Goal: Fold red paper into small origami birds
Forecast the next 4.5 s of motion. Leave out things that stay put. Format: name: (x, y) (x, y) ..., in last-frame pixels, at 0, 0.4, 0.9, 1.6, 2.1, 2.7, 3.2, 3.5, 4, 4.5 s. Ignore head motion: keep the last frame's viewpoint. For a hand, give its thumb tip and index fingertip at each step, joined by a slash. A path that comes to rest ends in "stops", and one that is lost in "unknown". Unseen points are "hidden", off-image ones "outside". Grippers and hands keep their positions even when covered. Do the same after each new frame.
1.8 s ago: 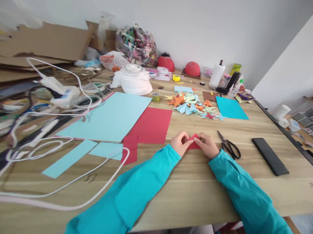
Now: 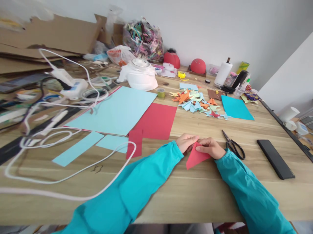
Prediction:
small folded red paper: (197, 156) (197, 157) (196, 156) (198, 152) (198, 158) (200, 156) (201, 154) (201, 156) (203, 150) (202, 156)
left hand: (201, 135)/(193, 147) (204, 139)/(195, 149) (205, 141)/(198, 150) (201, 142)/(195, 149) (200, 149)/(194, 154) (200, 146)/(193, 149) (200, 146)/(193, 150) (200, 147)/(199, 150) (201, 143)/(195, 148) (204, 147)/(195, 149)
right hand: (196, 149)/(195, 153) (195, 151)/(194, 154) (196, 149)/(193, 150) (198, 144)/(196, 145) (196, 143)/(199, 152) (198, 138)/(204, 148) (199, 138)/(203, 147) (198, 140)/(203, 150) (202, 136)/(205, 145) (200, 139)/(202, 147)

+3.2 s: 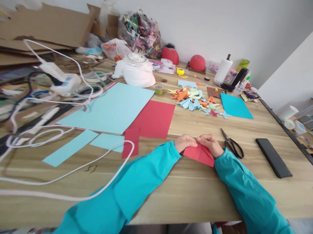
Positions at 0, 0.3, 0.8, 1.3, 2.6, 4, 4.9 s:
small folded red paper: (200, 153) (200, 155) (201, 149) (201, 155) (193, 153) (198, 153) (197, 151)
left hand: (199, 145)/(191, 149) (199, 146)/(197, 150) (200, 142)/(193, 147) (203, 146)/(193, 148) (201, 136)/(198, 144) (202, 147)/(198, 147) (202, 144)/(195, 146)
right hand: (198, 138)/(202, 146) (197, 140)/(201, 149) (201, 135)/(204, 144) (199, 138)/(201, 147) (193, 148)/(191, 149) (200, 138)/(202, 148) (202, 135)/(204, 144)

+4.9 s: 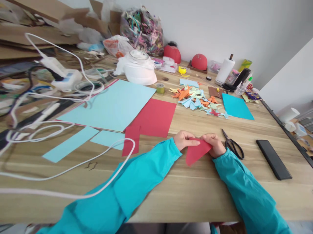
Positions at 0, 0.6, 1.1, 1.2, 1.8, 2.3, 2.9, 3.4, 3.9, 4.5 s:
small folded red paper: (197, 151) (199, 158) (198, 159) (198, 159) (204, 152) (202, 157) (194, 145) (197, 146) stops
left hand: (202, 144)/(195, 146) (204, 150)/(191, 151) (203, 151)/(203, 150) (203, 151)/(203, 151) (204, 144)/(188, 149) (204, 151)/(198, 151) (199, 138)/(199, 132) (199, 139)/(199, 133) (200, 140)/(198, 134) (201, 142)/(200, 137)
right hand: (203, 134)/(204, 144) (197, 140)/(195, 149) (196, 143)/(201, 153) (197, 142)/(200, 152) (203, 135)/(209, 147) (200, 140)/(205, 150) (198, 140)/(198, 140) (201, 137)/(200, 140) (199, 138)/(200, 137) (199, 139)/(201, 141)

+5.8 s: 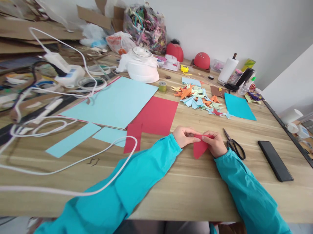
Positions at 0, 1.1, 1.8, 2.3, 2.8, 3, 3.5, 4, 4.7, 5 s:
left hand: (202, 141)/(202, 136) (202, 135)/(199, 132) (202, 135)/(200, 132) (201, 136)/(199, 133) (201, 136)/(200, 133) (198, 129)/(200, 133) (202, 133)/(199, 135) (201, 132)/(200, 133) (202, 135)/(200, 134) (202, 136)/(201, 133)

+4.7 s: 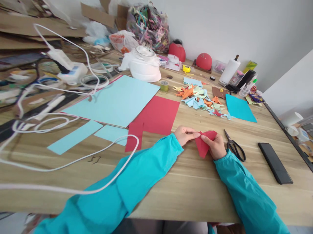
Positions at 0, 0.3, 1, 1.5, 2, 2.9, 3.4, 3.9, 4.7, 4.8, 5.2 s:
left hand: (203, 135)/(201, 134) (203, 136)/(202, 134) (203, 135)/(202, 135) (203, 135)/(201, 136) (202, 135)/(201, 137) (202, 134)/(198, 137) (203, 133)/(197, 138) (201, 130)/(197, 135) (203, 134)/(200, 137) (202, 133)/(199, 136) (204, 136)/(201, 141)

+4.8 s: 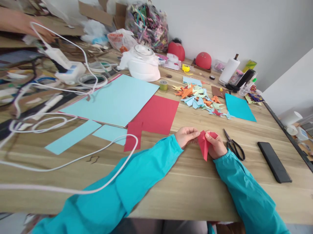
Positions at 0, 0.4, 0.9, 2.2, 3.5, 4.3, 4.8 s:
small folded red paper: (204, 144) (203, 147) (204, 152) (205, 155) (197, 154) (197, 159) (198, 150)
left hand: (201, 133)/(198, 136) (204, 135)/(201, 140) (204, 144)/(198, 147) (203, 143)/(194, 147) (197, 144)/(194, 146) (198, 146)/(193, 148) (202, 131)/(190, 140)
right hand: (206, 133)/(205, 136) (202, 136)/(203, 139) (200, 142)/(203, 146) (200, 143)/(209, 151) (202, 137)/(203, 148) (197, 148)/(201, 151) (201, 139)/(206, 145)

